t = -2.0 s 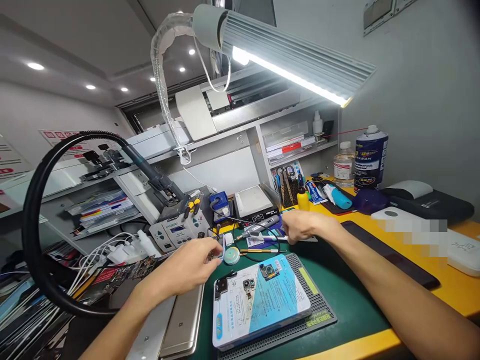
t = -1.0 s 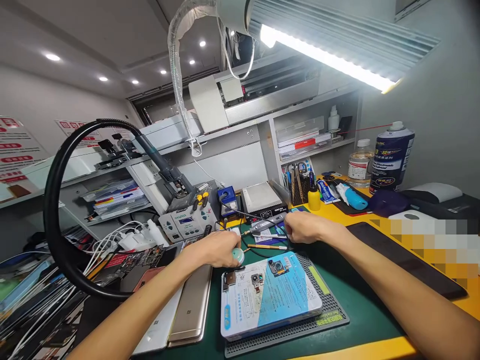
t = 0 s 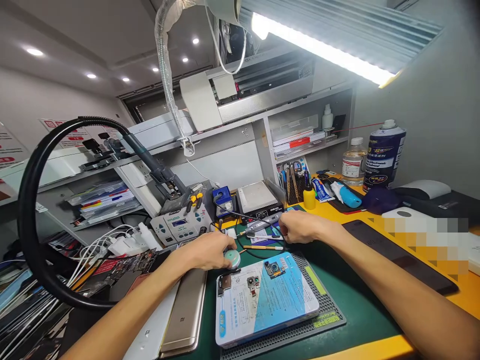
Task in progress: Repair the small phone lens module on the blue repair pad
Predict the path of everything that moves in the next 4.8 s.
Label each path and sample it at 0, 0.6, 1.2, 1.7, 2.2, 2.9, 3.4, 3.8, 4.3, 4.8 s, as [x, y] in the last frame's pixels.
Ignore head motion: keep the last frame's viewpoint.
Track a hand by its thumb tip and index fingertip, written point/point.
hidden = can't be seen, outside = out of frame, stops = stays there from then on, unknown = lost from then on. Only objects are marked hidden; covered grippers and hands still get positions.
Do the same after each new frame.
gold precision knife: [263, 248] [263, 248] [262, 247] [229, 240] [229, 222] [204, 244] [194, 241] [204, 246] [253, 201] [260, 214]
left hand: [232, 261]/[233, 250] [234, 251]/[235, 241] [254, 249]/[250, 244] [226, 228]/[220, 235] [242, 226]/[238, 233] [225, 240]/[230, 247] [219, 244]/[220, 248] [229, 251]/[231, 257] [225, 265]/[229, 265] [232, 269]/[234, 271]
right hand: [283, 240]/[287, 237] [279, 231]/[283, 230] [275, 217]/[281, 218] [257, 211]/[258, 220] [249, 255]/[263, 263] [239, 251]/[243, 268] [237, 237]/[242, 241] [228, 266]/[229, 267] [248, 220]/[258, 226] [249, 235]/[249, 240]

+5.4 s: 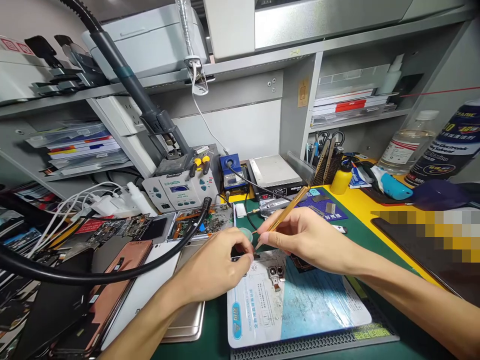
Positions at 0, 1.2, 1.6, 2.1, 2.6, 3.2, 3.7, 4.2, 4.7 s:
small dark lens module with flex cable: [244, 259] [250, 259] [249, 260] [253, 260] stops

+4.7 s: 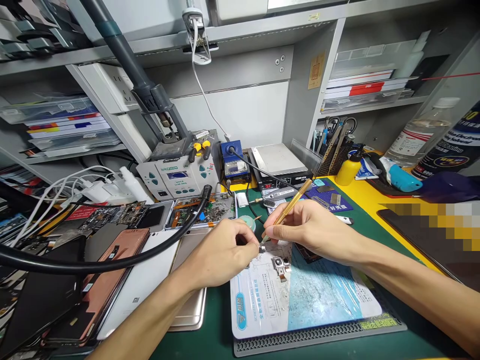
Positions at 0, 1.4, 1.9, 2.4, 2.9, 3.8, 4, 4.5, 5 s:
right hand: [268, 234]/[269, 236] [265, 232]/[267, 236] [266, 233]/[268, 237] [267, 233]/[269, 238] [268, 231]/[271, 234] [269, 232]/[270, 234] [268, 231]/[270, 233] [267, 226]/[268, 232] [266, 220]/[270, 230]

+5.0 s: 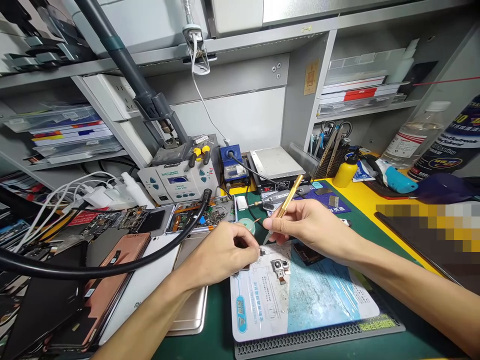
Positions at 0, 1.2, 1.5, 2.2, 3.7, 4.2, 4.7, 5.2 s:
gold precision knife: [285, 207] [287, 210] [286, 210] [286, 210] [298, 217] [295, 216] stops
small dark lens module with flex cable: [257, 255] [241, 265] stops
right hand: [265, 224]/[269, 233] [261, 225]/[269, 235] [261, 229]/[270, 236] [261, 228]/[269, 236] [265, 234]/[267, 238] stops

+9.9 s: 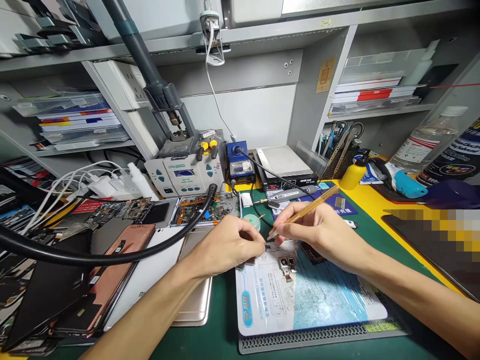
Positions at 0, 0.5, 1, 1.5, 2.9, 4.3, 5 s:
gold precision knife: [305, 211] [304, 212] [304, 211] [303, 211] [304, 210] [313, 200] [312, 201]
left hand: [261, 250]/[265, 255] [262, 250]/[264, 253] [262, 250]/[263, 254] [263, 248]/[265, 250] [262, 248]/[264, 252] [265, 216]/[269, 234] [272, 223]/[270, 232]
right hand: [277, 229]/[277, 231] [277, 231]/[277, 234] [280, 230]/[279, 231] [279, 229]/[279, 232] [279, 229]/[279, 231] [286, 216]/[287, 216] [284, 216]/[285, 214]

